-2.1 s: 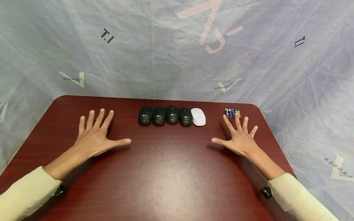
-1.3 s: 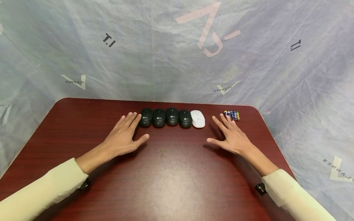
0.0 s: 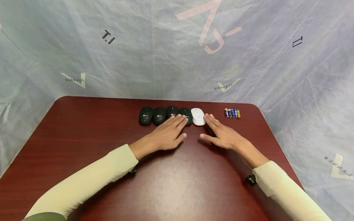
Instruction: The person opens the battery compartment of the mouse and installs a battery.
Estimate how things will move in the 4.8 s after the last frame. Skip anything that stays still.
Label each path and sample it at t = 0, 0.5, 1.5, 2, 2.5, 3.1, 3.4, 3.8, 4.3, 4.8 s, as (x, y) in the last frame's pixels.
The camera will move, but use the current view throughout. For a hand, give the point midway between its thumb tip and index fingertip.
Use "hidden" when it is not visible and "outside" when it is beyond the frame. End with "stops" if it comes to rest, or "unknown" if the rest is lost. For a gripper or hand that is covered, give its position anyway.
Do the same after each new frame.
white computer mouse: (198, 117) (198, 117) (199, 117) (201, 121) (203, 124) (202, 130) (200, 133) (199, 134) (196, 136) (187, 138)
left hand: (187, 127) (195, 127) (199, 128) (201, 132) (201, 136) (199, 142) (197, 145) (196, 146) (192, 149) (183, 148)

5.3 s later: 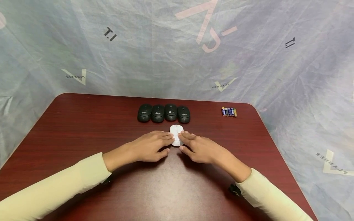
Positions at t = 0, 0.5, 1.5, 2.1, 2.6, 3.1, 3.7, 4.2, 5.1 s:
white computer mouse: (176, 135) (170, 136) (168, 136) (168, 137) (170, 136) stops
left hand: (172, 145) (165, 145) (164, 140) (165, 143) (168, 141) (169, 135) (173, 129) (172, 127) (170, 126)
right hand: (179, 141) (172, 142) (175, 141) (173, 140) (173, 139) (174, 134) (176, 134) (172, 131) (171, 127)

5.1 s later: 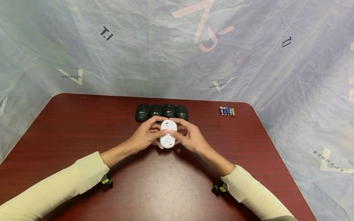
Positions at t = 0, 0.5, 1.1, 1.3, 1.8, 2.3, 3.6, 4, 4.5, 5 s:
white battery cover: (169, 124) (174, 116) (177, 111) (181, 111) (192, 118) (205, 124) (241, 130) (248, 130) stops
right hand: (169, 127) (174, 118) (177, 112) (180, 112) (193, 118) (207, 125) (242, 131) (248, 131) (251, 124) (242, 116)

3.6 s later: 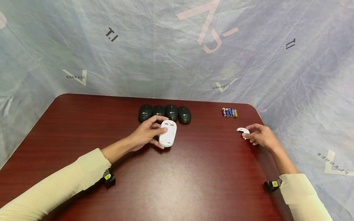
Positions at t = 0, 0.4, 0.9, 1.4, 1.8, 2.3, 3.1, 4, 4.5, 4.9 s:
white battery cover: (244, 131) (250, 131) stops
gold and green battery: (236, 113) (236, 113) (236, 113) (236, 113) (236, 113) (237, 113) (238, 113) (242, 114) stops
right hand: (245, 132) (251, 132) (254, 125) (245, 117) (239, 112) (237, 111) (238, 112) (242, 113) stops

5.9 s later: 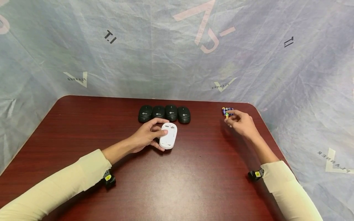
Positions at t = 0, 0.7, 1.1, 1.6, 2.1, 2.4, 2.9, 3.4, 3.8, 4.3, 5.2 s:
gold and green battery: (227, 117) (212, 120) (201, 121) (189, 123) (181, 123) (177, 124) (174, 129) (173, 131) stops
right hand: (227, 117) (211, 120) (201, 121) (188, 122) (181, 123) (177, 123) (172, 129) stops

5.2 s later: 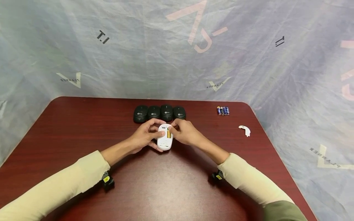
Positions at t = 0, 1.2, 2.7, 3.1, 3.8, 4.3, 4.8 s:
white computer mouse: (165, 137) (140, 136) (107, 125) (98, 120) (92, 112) stops
gold and green battery: (169, 133) (144, 132) (111, 121) (102, 116) (95, 108) stops
left hand: (166, 129) (138, 128) (102, 118) (92, 113) (85, 105) (86, 104) (87, 102)
right hand: (170, 129) (147, 134) (113, 127) (105, 122) (105, 122) (114, 123) (122, 127)

